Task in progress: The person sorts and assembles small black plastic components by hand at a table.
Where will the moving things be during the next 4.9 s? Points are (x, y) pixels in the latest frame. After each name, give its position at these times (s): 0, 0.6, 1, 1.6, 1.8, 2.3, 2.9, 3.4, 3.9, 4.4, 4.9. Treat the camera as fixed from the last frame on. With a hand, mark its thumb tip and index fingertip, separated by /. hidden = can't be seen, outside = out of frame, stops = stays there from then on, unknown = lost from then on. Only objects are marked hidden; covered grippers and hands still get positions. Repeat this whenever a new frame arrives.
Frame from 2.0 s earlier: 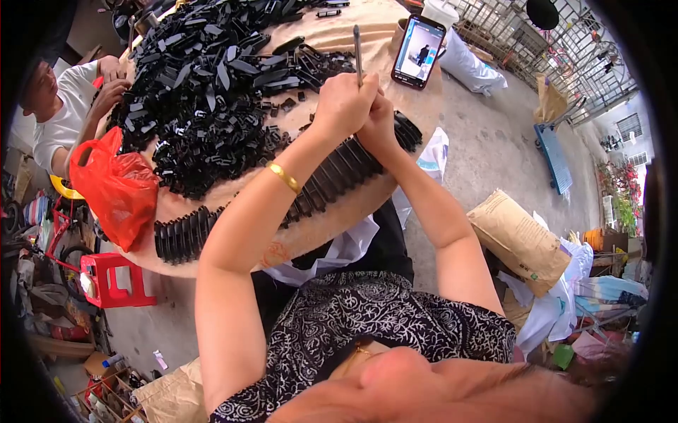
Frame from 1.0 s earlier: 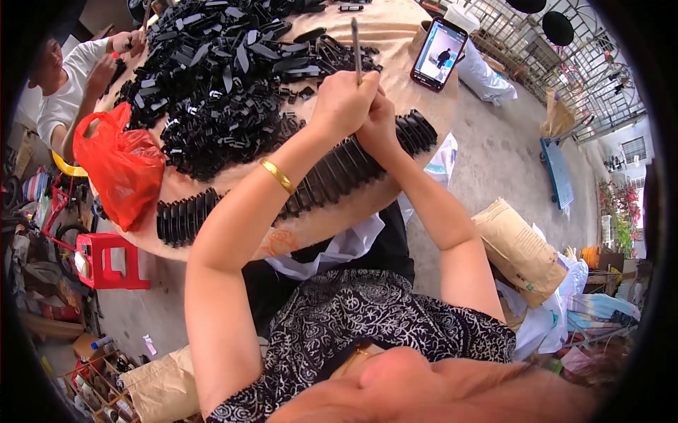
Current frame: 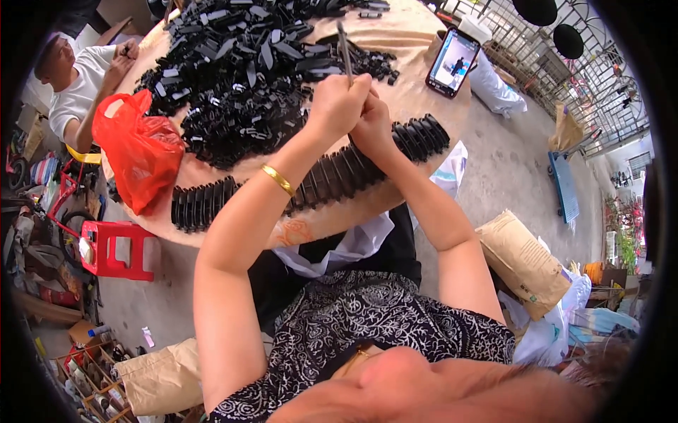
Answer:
screwdriver with red and black handle: (351, 80) (340, 87) (337, 90) (325, 92) (327, 91) (298, 96) (288, 100) (280, 102) (264, 104) (256, 106) (234, 116)
left hand: (368, 81)/(369, 99) (356, 86)/(359, 105) (351, 88)/(350, 107) (342, 89)/(337, 107) (339, 91)/(339, 110) (313, 90)/(320, 108) (299, 94)/(308, 114) (292, 98)/(298, 119) (277, 98)/(287, 118) (268, 104)/(275, 120) (244, 103)/(264, 117)
right hand: (336, 107)/(338, 101) (324, 114)/(327, 104) (317, 113)/(322, 109) (307, 116)/(309, 111) (308, 114)/(311, 105) (288, 120)/(289, 117) (274, 129)/(279, 124) (268, 131)/(273, 128) (258, 130)/(258, 130) (248, 137)/(250, 136) (231, 145)/(237, 138)

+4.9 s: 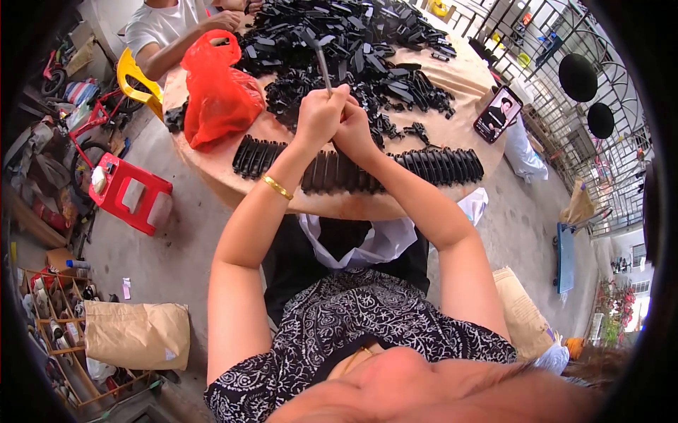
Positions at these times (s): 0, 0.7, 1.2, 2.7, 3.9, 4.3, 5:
screwdriver with red and black handle: (329, 92) (320, 87) (311, 90) (276, 78) (250, 84) (236, 84) (227, 86)
left hand: (345, 85)/(352, 103) (340, 87)/(337, 105) (332, 91)/(331, 106) (302, 77)/(306, 93) (277, 82)/(281, 96) (265, 79)/(273, 93) (252, 84)/(260, 97)
right hand: (317, 115)/(322, 111) (311, 111)/(310, 111) (304, 110)/(304, 110) (283, 107)/(281, 109) (254, 106)/(257, 105) (247, 107)/(246, 109) (236, 109)/(236, 107)

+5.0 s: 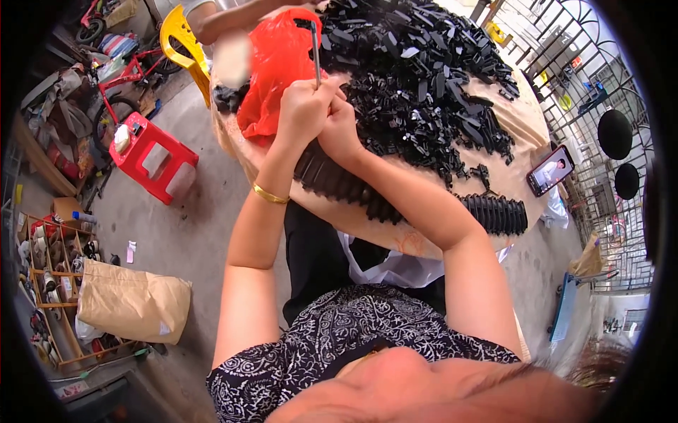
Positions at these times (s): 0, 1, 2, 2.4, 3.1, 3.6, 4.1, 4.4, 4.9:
screwdriver with red and black handle: (319, 82) (471, 114) (507, 149) stops
black oblong plastic clip body: hidden hidden (424, 154) (430, 148) (429, 160) (431, 159) (297, 143) (294, 155) (285, 144)
small black plastic insert: hidden hidden hidden (440, 126) (444, 148) (428, 155) hidden hidden hidden
left hand: (332, 82)/(336, 99) (300, 137)/(291, 131) (426, 128)/(429, 134) (420, 124)/(433, 128) (426, 127)/(429, 130) (427, 122)/(419, 124) (309, 140)/(293, 128) (303, 155)/(293, 145) (299, 152)/(293, 142)
right hand: (308, 105)/(308, 103) (449, 123)/(453, 117) (462, 139)/(464, 125) (443, 135)/(438, 124) (446, 163)/(450, 141) (432, 172)/(439, 164) (474, 171)/(466, 164) (469, 147)/(466, 130) (444, 159)/(437, 140)

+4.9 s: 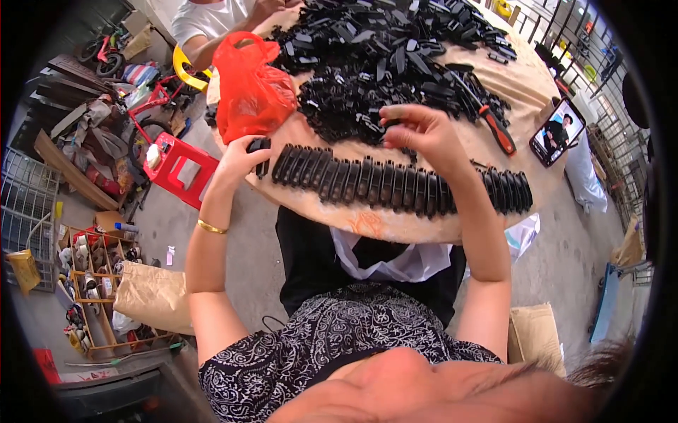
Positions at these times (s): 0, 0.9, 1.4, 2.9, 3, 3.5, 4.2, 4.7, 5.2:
black oblong plastic clip body: (254, 146) hidden hidden (249, 136) (245, 131) (334, 130) (339, 130) (321, 121) (404, 248)
black oblong plastic clip body: (264, 159) (351, 154) (358, 163) (257, 158) (256, 153) (346, 157) (349, 121) (339, 126) hidden
black oblong plastic clip body: (281, 164) (281, 164) (281, 164) (269, 140) (271, 135) (361, 139) (369, 143) (352, 138) hidden
small black plastic insert: (390, 124) (366, 142) hidden hidden hidden hidden hidden hidden hidden
left hand: (269, 151)/(267, 143) (342, 123)/(355, 124) (363, 134)/(361, 132) (264, 137)/(269, 131) (259, 129)/(268, 121) (354, 120)/(364, 118) (361, 118)/(359, 114) (337, 104)/(340, 103) (402, 275)/(412, 256)
right hand: (390, 131)/(381, 113) (369, 153)/(368, 138) (371, 176)/(377, 165) (418, 133)/(410, 130) (415, 135)/(409, 133) (381, 141)/(375, 124) (378, 151)/(375, 127) (369, 162)/(367, 141) (455, 152)/(456, 139)

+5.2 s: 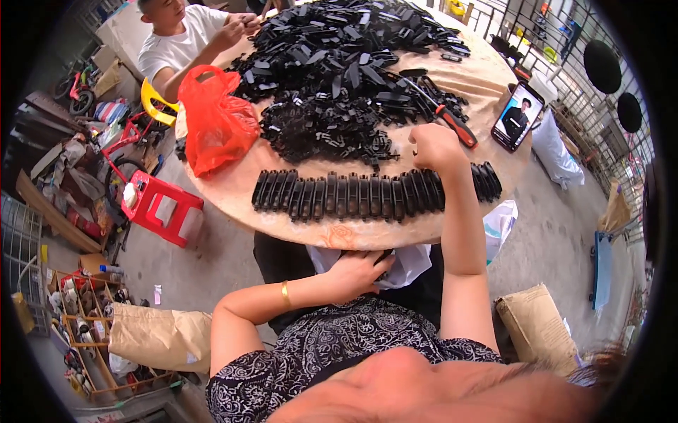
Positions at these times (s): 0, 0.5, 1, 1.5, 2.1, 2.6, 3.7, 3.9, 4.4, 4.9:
black oblong plastic clip body: (260, 188) (260, 188) (298, 177) (311, 177) (295, 170) (260, 192) (290, 170) (297, 165) (289, 162) (267, 190)
black oblong plastic clip body: (269, 189) (269, 189) (269, 189) (269, 189) (269, 189) (272, 192) (319, 180) (317, 183) (299, 172) (280, 183)
small black plastic insert: hidden (351, 150) (318, 178) (322, 179) hidden hidden hidden hidden hidden hidden
left hand: (383, 283)/(390, 263) (264, 187)/(255, 177) (290, 165)/(295, 154) (315, 162)/(306, 153) (302, 160)/(293, 155) (277, 190)/(266, 179) (314, 151)/(316, 149) (314, 155)/(312, 153) (281, 139)/(289, 138) (282, 193)/(277, 181)
right hand: (418, 156)/(417, 143) (352, 156)/(354, 143) (331, 182)/(320, 168) (331, 184)/(326, 168) (328, 200)/(325, 187) (382, 143)/(392, 145) (332, 186)/(326, 171) (336, 190)/(336, 185) (332, 186)/(323, 164) (392, 151)/(396, 149)

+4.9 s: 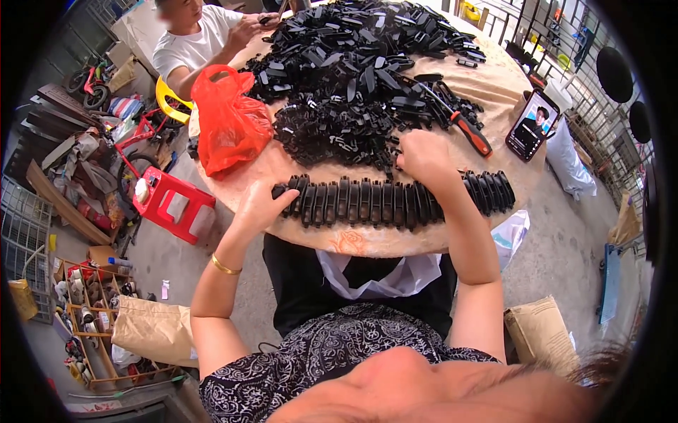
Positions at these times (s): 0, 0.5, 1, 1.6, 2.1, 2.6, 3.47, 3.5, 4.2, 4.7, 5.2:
black oblong plastic clip body: (279, 191) (275, 182) (254, 186) (302, 154) (305, 150) (295, 137) hidden hidden hidden hidden hidden
black oblong plastic clip body: (291, 185) (275, 193) (261, 200) (314, 173) (320, 154) (312, 140) hidden hidden hidden hidden hidden
black oblong plastic clip body: (291, 196) (290, 194) (285, 205) (333, 174) (348, 169) (353, 157) hidden hidden hidden hidden hidden
black oblong plastic clip body: (301, 197) (301, 197) (301, 197) (301, 197) (301, 197) (301, 197) (301, 197) (301, 197) (317, 181) (332, 182) (330, 192)
left hand: (294, 196)/(289, 183) (288, 195)/(287, 169) (278, 201)/(273, 174) (319, 147)/(319, 132) (330, 138)/(320, 126) (316, 120)/(304, 112) (337, 229)/(334, 216) (318, 199)/(312, 189) (300, 160)/(305, 152) (319, 157)/(332, 152) (319, 162)/(319, 158)
right hand: (406, 157)/(410, 155) (360, 161)/(353, 151) (347, 175)/(340, 163) (344, 172)/(337, 157) (349, 183)/(349, 166) (342, 186)/(338, 152) (391, 153)/(384, 140) (386, 149)/(377, 134) (341, 183)/(335, 168) (343, 185)/(346, 172) (339, 204)/(346, 197)

